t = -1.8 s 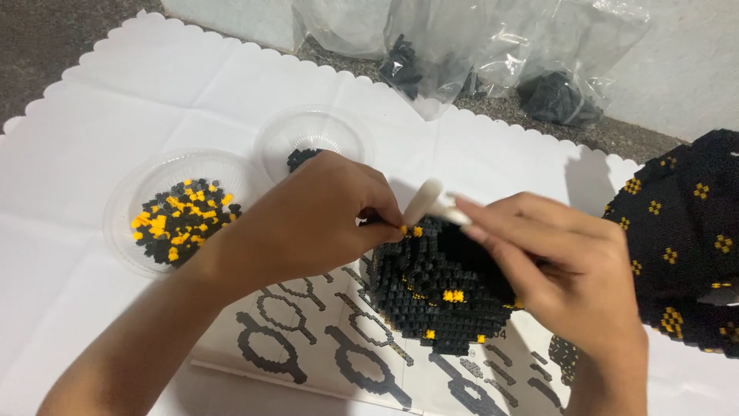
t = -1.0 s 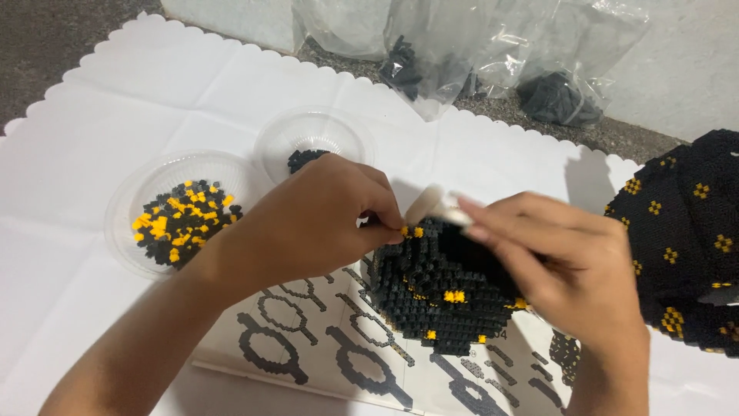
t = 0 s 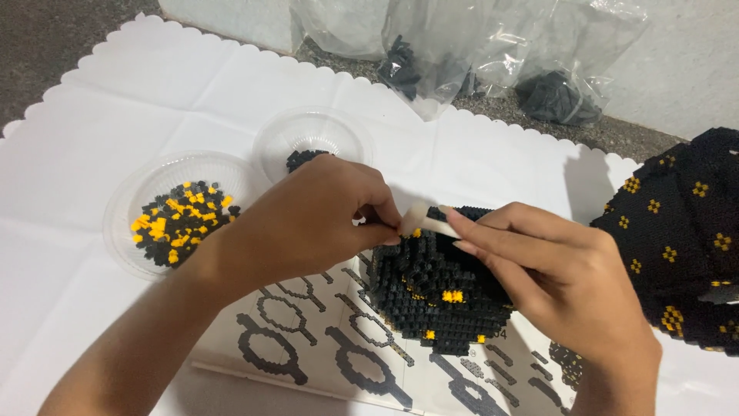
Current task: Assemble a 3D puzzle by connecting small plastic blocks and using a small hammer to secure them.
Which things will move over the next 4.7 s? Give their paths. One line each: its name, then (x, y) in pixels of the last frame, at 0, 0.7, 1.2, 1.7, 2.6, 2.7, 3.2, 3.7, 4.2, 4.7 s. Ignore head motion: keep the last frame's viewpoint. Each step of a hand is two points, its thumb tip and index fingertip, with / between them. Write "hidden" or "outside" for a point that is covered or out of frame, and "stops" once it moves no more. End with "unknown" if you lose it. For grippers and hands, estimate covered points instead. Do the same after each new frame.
small white hammer: (425, 222) (564, 139) (570, 168) (551, 195) (540, 207) stops
hollow black and yellow block model: (445, 282) (460, 274) (458, 274) (456, 274) (451, 275) stops
left hand: (401, 239)/(400, 233) (395, 233)/(395, 231) (383, 252)/(396, 208) (364, 248)/(363, 231) (398, 219)/(404, 224) (399, 218)/(405, 223) (367, 176)/(375, 175) (213, 201)/(252, 193) (241, 222)/(217, 211) (206, 163)/(200, 182)
right hand: (476, 250)/(448, 213) (583, 175)/(570, 148) (542, 215)/(530, 216) (519, 298)/(569, 245) (515, 304)/(568, 258) (515, 301)/(569, 260) (520, 305)/(573, 255) (514, 304)/(568, 258) (513, 304)/(565, 261) (520, 304)/(560, 257)

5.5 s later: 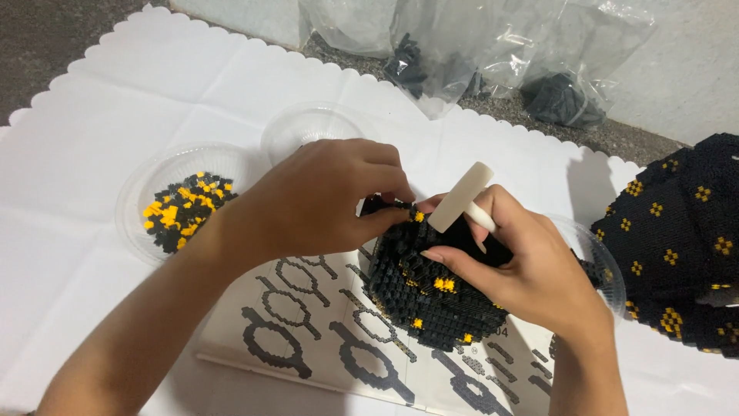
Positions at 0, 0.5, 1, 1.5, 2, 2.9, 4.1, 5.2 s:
small white hammer: (469, 206) (463, 215) (520, 174) (527, 155) (470, 172) (437, 181) stops
left hand: (402, 214)/(408, 210) (399, 214)/(409, 214) (397, 212)/(402, 210) (396, 212)/(414, 207) (394, 219)/(402, 217) (393, 220)/(391, 219) stops
right hand: (432, 253)/(477, 245) (434, 254)/(424, 210) (458, 249)/(513, 232) (510, 196)/(486, 178) (482, 195)/(466, 194) (469, 208)/(460, 190) stops

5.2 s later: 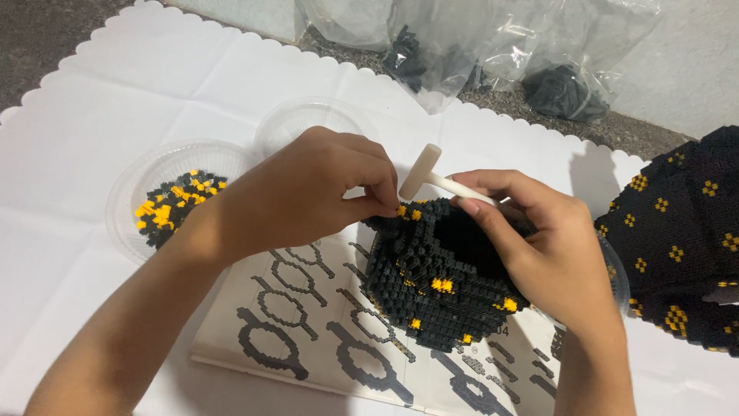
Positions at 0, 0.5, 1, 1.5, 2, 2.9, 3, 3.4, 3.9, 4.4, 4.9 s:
small white hammer: (434, 178) (434, 178) (438, 177) (432, 186) (433, 181) (440, 177) (422, 196) (430, 188) (423, 196) (421, 210) (423, 200)
left hand: (390, 211)/(386, 215) (388, 199)/(383, 213) (387, 208)/(385, 218) (390, 221)/(398, 204) (391, 220)/(397, 209) (392, 223)/(397, 209) (390, 221)/(394, 209) (386, 223)/(397, 207) (393, 222)/(390, 215) (401, 223)/(399, 207) (393, 223)/(396, 213)
right hand: (467, 204)/(456, 185) (467, 203)/(456, 183) (467, 205)/(457, 185) (468, 207)/(453, 185) (480, 206)/(464, 207) (481, 202)/(472, 188) (469, 218)/(453, 210) (478, 210)/(463, 210) (473, 214)/(457, 206) (472, 232)/(452, 228) (474, 226)/(455, 216)

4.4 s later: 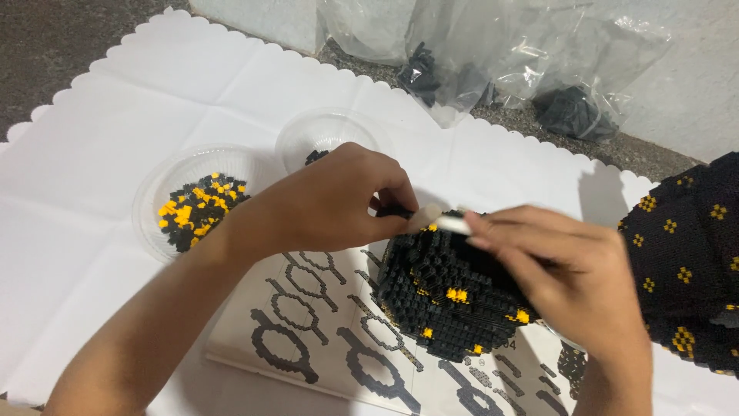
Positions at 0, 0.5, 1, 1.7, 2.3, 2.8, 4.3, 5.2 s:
small white hammer: (438, 221) (440, 211) (449, 203) (442, 216) (524, 171) (597, 172) (573, 235) (529, 222)
hollow black and yellow block model: (457, 285) (458, 286) (458, 286) (455, 286) (468, 282) (467, 284) (463, 303) (459, 304)
left hand: (417, 232)/(415, 216) (409, 232)/(412, 222) (406, 234)/(412, 218) (409, 233)/(408, 224) (406, 241)/(435, 225) (378, 250)/(396, 222) (367, 273)/(381, 249) (309, 182)/(320, 191)
right hand: (486, 243)/(467, 239) (489, 238)/(470, 228) (496, 230)/(483, 219) (500, 239)/(479, 239) (559, 202)/(561, 185) (601, 206)/(568, 232) (565, 315)/(608, 294) (540, 265)/(533, 271)

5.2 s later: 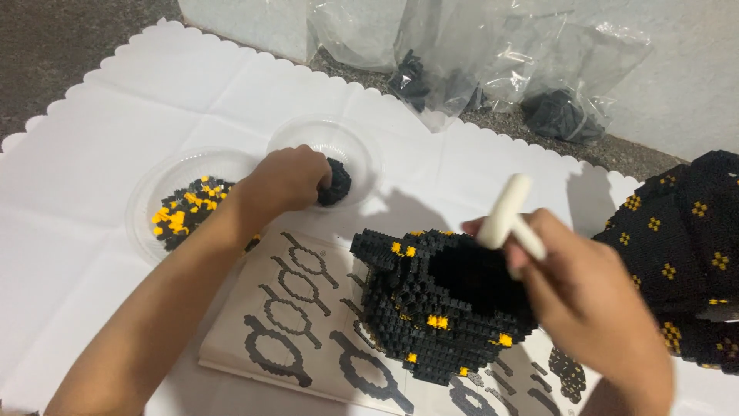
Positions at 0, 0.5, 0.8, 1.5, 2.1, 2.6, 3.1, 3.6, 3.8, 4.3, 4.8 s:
small white hammer: (514, 222) (452, 222) (456, 217) (450, 218) (458, 220) stops
tiny black block: hidden hidden hidden (395, 210) (393, 239) (398, 245) (399, 247) stops
left hand: (302, 188)/(314, 196) (325, 160)/(327, 169) (375, 175)/(378, 183) (386, 218)/(394, 209) (385, 244)/(390, 229) (390, 247)/(394, 243) (389, 249)/(393, 244) (386, 249)/(397, 244) stops
right hand: (525, 263)/(518, 269) (457, 250)/(444, 248) (454, 248)/(433, 237) (452, 245)/(434, 244) (456, 248)/(442, 250) (461, 250)/(437, 247) (461, 252)/(440, 249) (460, 249)/(437, 246) (459, 251)/(438, 246) (461, 251)/(436, 242) (462, 251)/(443, 250)

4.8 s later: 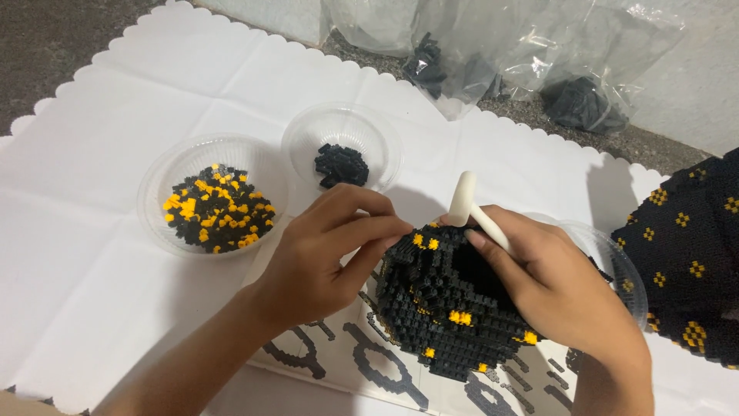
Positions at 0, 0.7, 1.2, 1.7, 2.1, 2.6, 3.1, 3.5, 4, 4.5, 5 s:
small white hammer: (472, 209) (566, 185) (449, 208) (432, 213) (430, 223) (447, 222) (416, 246) (438, 246) (453, 235) (420, 244) (426, 242)
hollow black and yellow block model: (458, 300) (458, 296) (456, 297) (453, 299) (454, 300) (459, 313) (456, 315) (460, 318) (464, 319) (458, 312) (458, 305)
left hand: (392, 233)/(406, 225) (389, 239)/(395, 223) (383, 234)/(387, 229) (384, 233)/(381, 239) (382, 233)/(385, 238) (400, 269)/(385, 249) (402, 275)/(375, 256) (404, 287)/(385, 257) (371, 285)/(393, 251) (370, 254)/(390, 245) (380, 255)/(385, 246)
right hand: (471, 237)/(451, 236) (524, 213)/(519, 189) (476, 234)/(469, 214) (469, 239)/(461, 241) (471, 254)/(461, 255) (481, 255)/(473, 251) (467, 282)/(447, 268) (488, 279)/(471, 273) (487, 271)/(479, 263) (471, 278)/(446, 273) (481, 272)/(456, 267)

